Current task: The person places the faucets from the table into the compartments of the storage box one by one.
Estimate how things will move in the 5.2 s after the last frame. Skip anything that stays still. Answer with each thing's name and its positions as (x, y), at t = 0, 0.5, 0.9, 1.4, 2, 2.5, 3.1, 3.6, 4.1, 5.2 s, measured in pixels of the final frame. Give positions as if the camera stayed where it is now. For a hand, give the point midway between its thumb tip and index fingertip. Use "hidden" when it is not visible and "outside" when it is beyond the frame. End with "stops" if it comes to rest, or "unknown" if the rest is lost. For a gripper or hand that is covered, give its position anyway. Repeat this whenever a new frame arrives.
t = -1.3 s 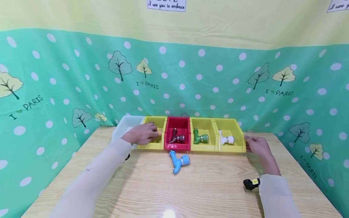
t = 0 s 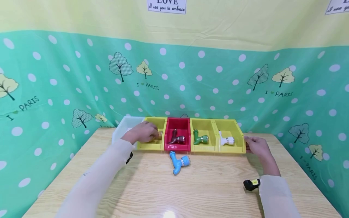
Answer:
blue faucet: (179, 163) (179, 163) (179, 163) (179, 163) (181, 163) (181, 163) (181, 164) (180, 163) (169, 155) (142, 135)
left hand: (155, 139) (157, 139) (165, 149) (176, 165) (179, 174) (180, 174) (179, 176) (177, 174) (165, 166) (138, 144)

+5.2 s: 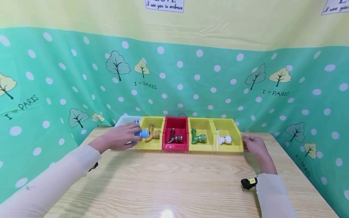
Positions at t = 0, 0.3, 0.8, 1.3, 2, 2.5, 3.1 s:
blue faucet: (140, 134) (132, 130) (126, 129) (128, 131) stops
left hand: (136, 143) (128, 139) (121, 137) (125, 139) stops

